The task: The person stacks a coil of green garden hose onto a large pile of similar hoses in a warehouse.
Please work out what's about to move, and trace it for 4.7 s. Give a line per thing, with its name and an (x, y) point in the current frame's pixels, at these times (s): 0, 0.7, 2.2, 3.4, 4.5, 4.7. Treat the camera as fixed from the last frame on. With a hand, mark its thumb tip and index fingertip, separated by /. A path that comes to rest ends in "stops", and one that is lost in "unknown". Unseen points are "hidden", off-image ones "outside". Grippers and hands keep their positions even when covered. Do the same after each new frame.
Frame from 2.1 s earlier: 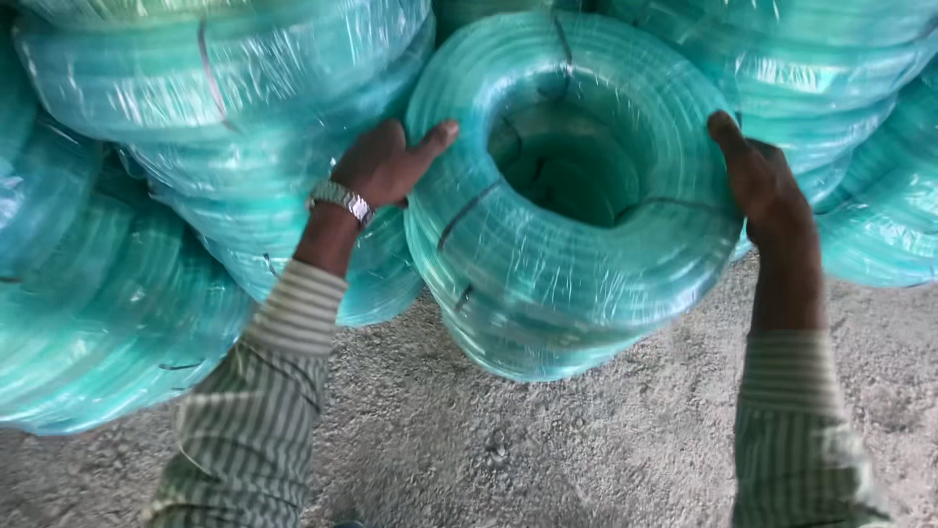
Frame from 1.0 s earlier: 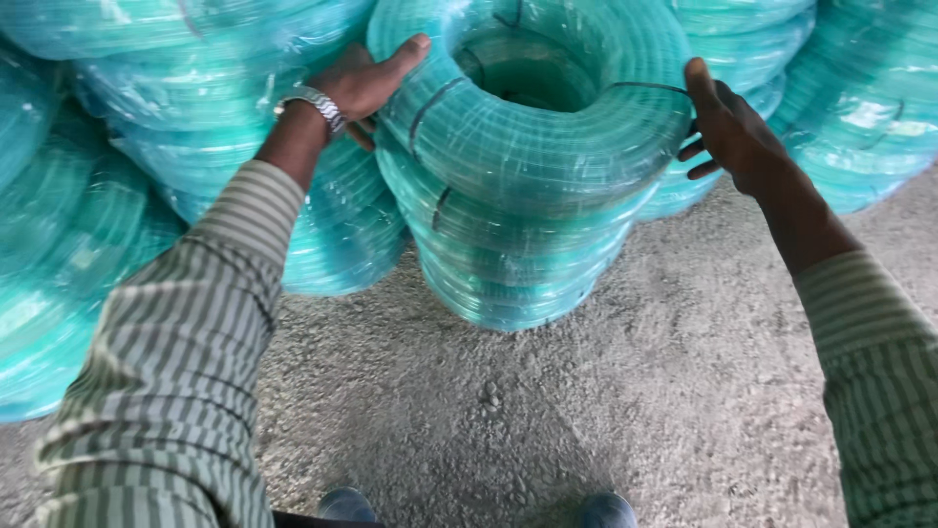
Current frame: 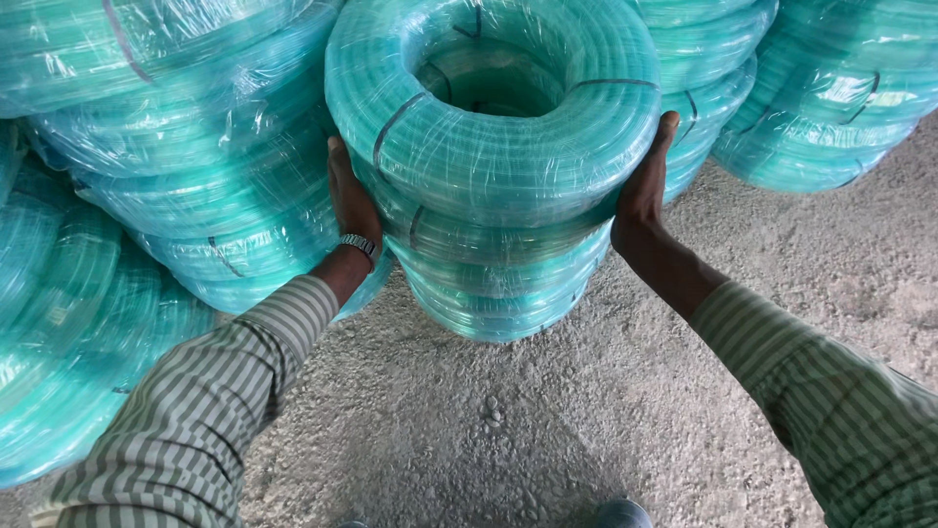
left hand: (333, 135)/(331, 134) (344, 157)/(348, 145) (358, 179)/(361, 178) (339, 86)/(350, 63) (357, 78)/(337, 76) (350, 79)/(334, 76)
right hand: (674, 84)/(652, 98) (670, 113)/(652, 100) (623, 113)/(609, 134) (615, 109)/(623, 89) (632, 92)/(625, 86) (631, 86)/(634, 85)

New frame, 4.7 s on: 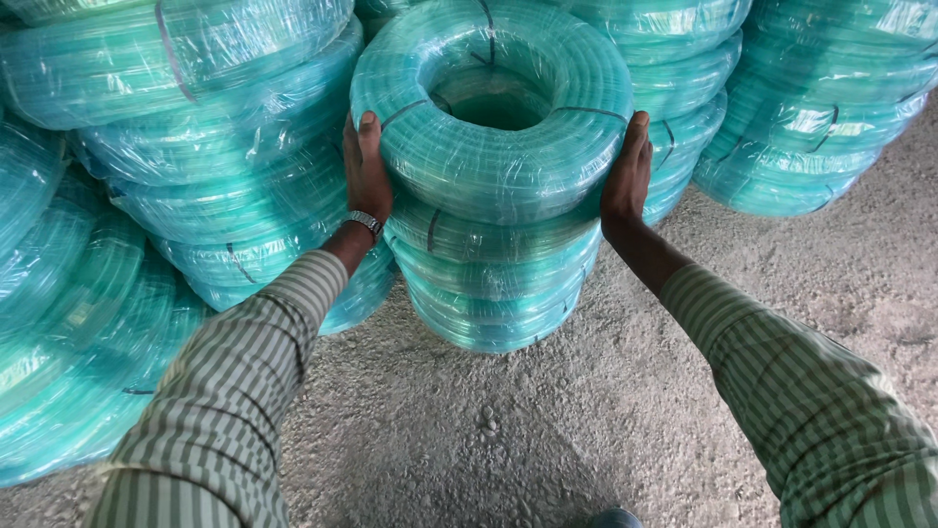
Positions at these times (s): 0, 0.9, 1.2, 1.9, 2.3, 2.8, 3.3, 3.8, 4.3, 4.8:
left hand: (369, 101)/(351, 101) (337, 87)/(336, 76) (342, 81)/(341, 74) (353, 102)/(360, 90) (357, 107)/(367, 93) (362, 88)/(332, 78) (427, 172)/(415, 114) (449, 230)/(443, 139) (446, 227)/(439, 138) (438, 264)/(437, 131)
right hand: (641, 111)/(642, 113) (716, 107)/(689, 104) (734, 106)/(701, 104) (648, 105)/(639, 96) (645, 100)/(607, 92) (666, 80)/(651, 67) (538, 173)/(543, 115) (505, 241)/(511, 168) (501, 246)/(480, 140) (495, 239)/(473, 145)

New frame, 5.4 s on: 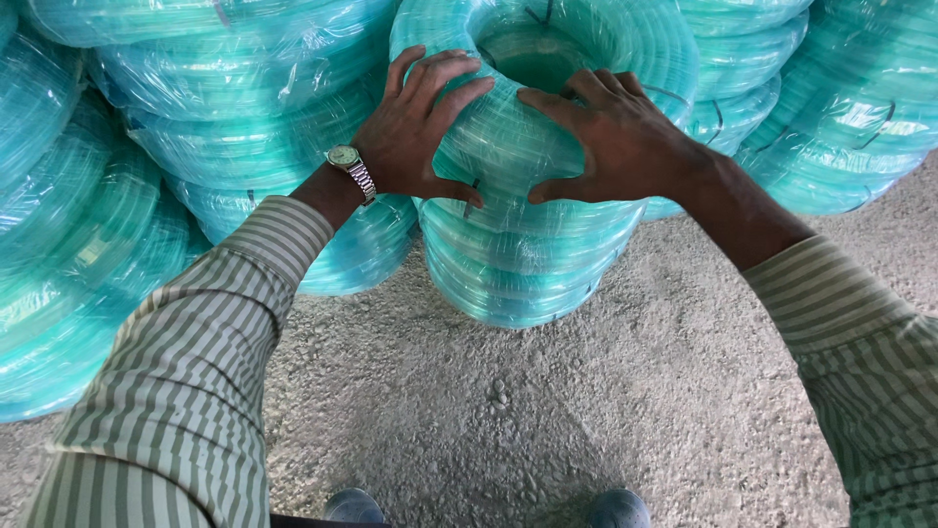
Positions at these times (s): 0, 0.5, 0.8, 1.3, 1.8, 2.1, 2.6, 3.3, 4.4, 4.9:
left hand: (484, 213)/(489, 81) (423, 48)/(383, 11) (429, 49)/(385, 17) (431, 45)/(385, 17) (428, 42)/(382, 18) (428, 41)/(384, 16) (422, 31)/(383, 16) (468, 20)/outside (545, 89)/(546, 50) (545, 63)/(547, 31)
right hand: (536, 205)/(521, 94) (705, 42)/(704, 45) (692, 59)/(680, 72) (695, 57)/(684, 68) (701, 52)/(689, 67) (705, 47)/(688, 64) (710, 52)/(693, 66) (738, 20)/(728, 28) (621, 94)/(626, 72) (582, 54)/(592, 39)

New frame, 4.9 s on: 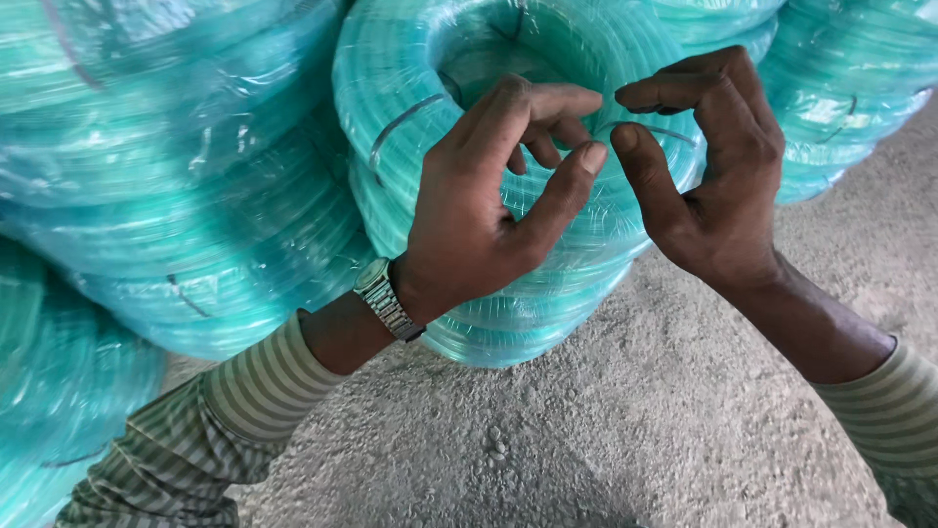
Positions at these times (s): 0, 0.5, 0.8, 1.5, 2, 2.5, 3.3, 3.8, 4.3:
left hand: (596, 155)/(593, 109) (586, 122)/(586, 78) (572, 112)/(571, 81) outside unknown
right hand: (623, 123)/(630, 99) (594, 156)/(604, 124) (590, 124)/(605, 91) outside unknown

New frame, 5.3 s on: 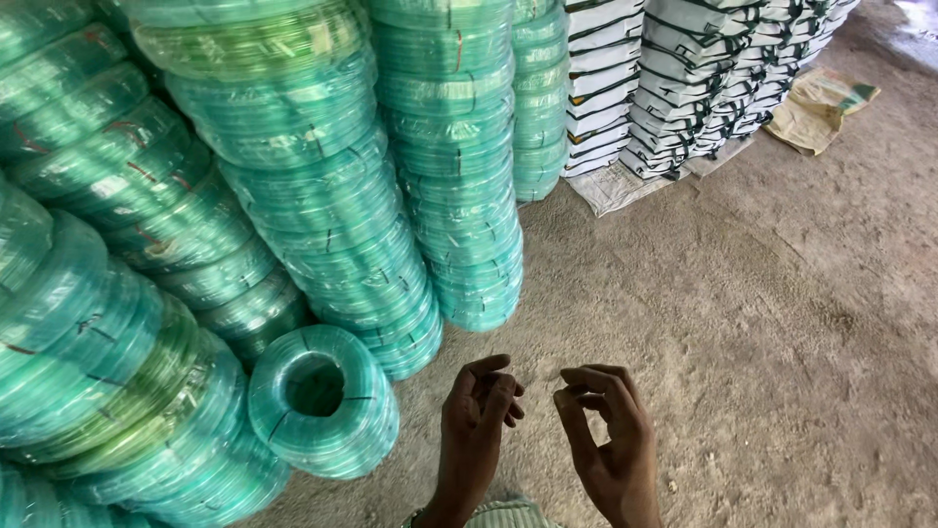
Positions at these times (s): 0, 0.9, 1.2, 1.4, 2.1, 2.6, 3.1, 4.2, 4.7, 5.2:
left hand: (507, 380)/(509, 362) (689, 219)/(688, 210) (718, 146)/(714, 142) (705, 136)/(699, 132) (739, 85)/(728, 82) (737, 75)/(726, 74) (717, 40)/(708, 40) (696, 2)/(683, 4) outside (699, 0)/(685, 3)
right hand: (560, 396)/(560, 376) (748, 256)/(744, 252) (750, 189)/(747, 185) (732, 165)/(729, 162) (767, 95)/(759, 90) (759, 85)/(752, 81) (741, 49)/(736, 46) outside outside outside

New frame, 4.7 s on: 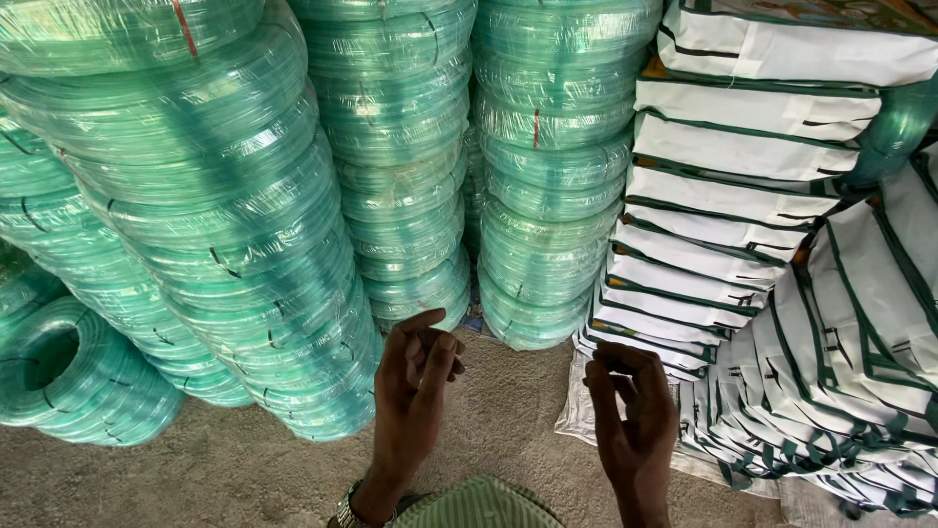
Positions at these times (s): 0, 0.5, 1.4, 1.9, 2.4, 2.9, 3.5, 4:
left hand: (445, 343)/(444, 318) (408, 356)/(405, 333) (377, 378)/(376, 355) (331, 420)/(331, 394) outside/(147, 523) outside outside outside
right hand: (594, 368)/(600, 352) (583, 364)/(585, 353) (519, 361)/(518, 346) (426, 391)/(424, 369) (245, 522)/(240, 498) outside outside outside

